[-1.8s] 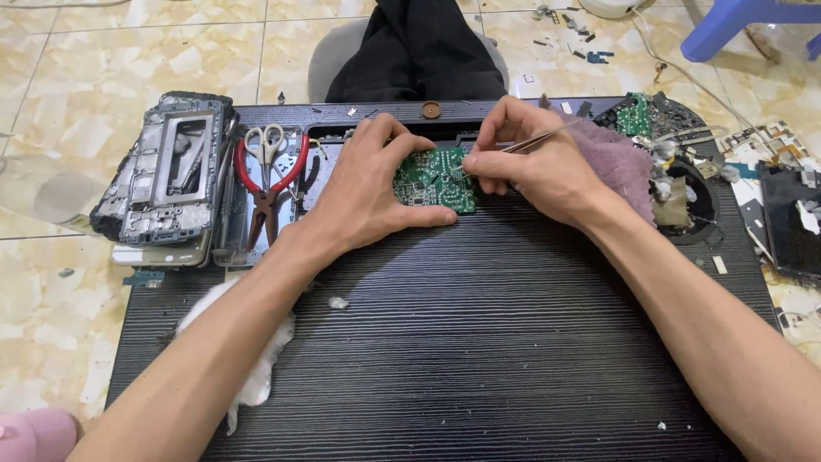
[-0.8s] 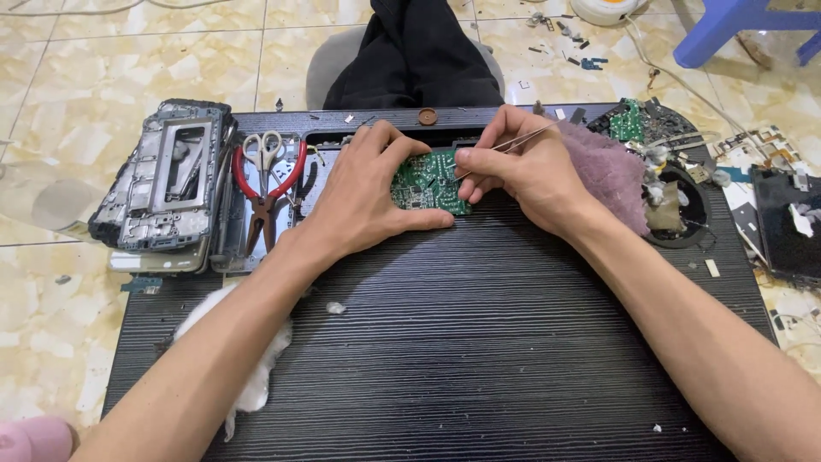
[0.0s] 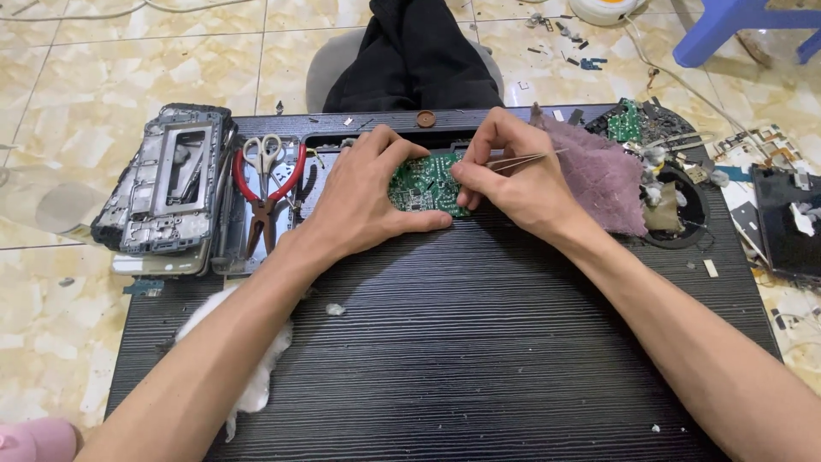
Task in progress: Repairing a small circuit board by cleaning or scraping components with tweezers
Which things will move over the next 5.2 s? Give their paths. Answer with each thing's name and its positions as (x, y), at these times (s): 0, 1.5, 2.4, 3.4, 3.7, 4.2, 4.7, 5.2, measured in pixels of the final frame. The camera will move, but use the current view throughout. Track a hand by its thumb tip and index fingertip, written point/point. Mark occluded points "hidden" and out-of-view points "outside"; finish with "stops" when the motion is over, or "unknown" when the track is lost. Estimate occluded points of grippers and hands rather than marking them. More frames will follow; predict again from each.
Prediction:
metal tweezers: (511, 162) (505, 142) (506, 139) (506, 148) (503, 149) (505, 143) (509, 141) (509, 148)
left hand: (451, 221)/(424, 160) (450, 223)/(425, 160) (451, 222)/(423, 160) (453, 220)/(421, 154) (452, 219)/(420, 154) (452, 214)/(415, 150) stops
right hand: (453, 166)/(473, 161) (466, 142)/(475, 143) (460, 143)/(475, 144) (455, 152)/(475, 159) (457, 149)/(460, 158) (471, 160)/(481, 149) (463, 158)/(485, 158) (463, 164)/(488, 165)

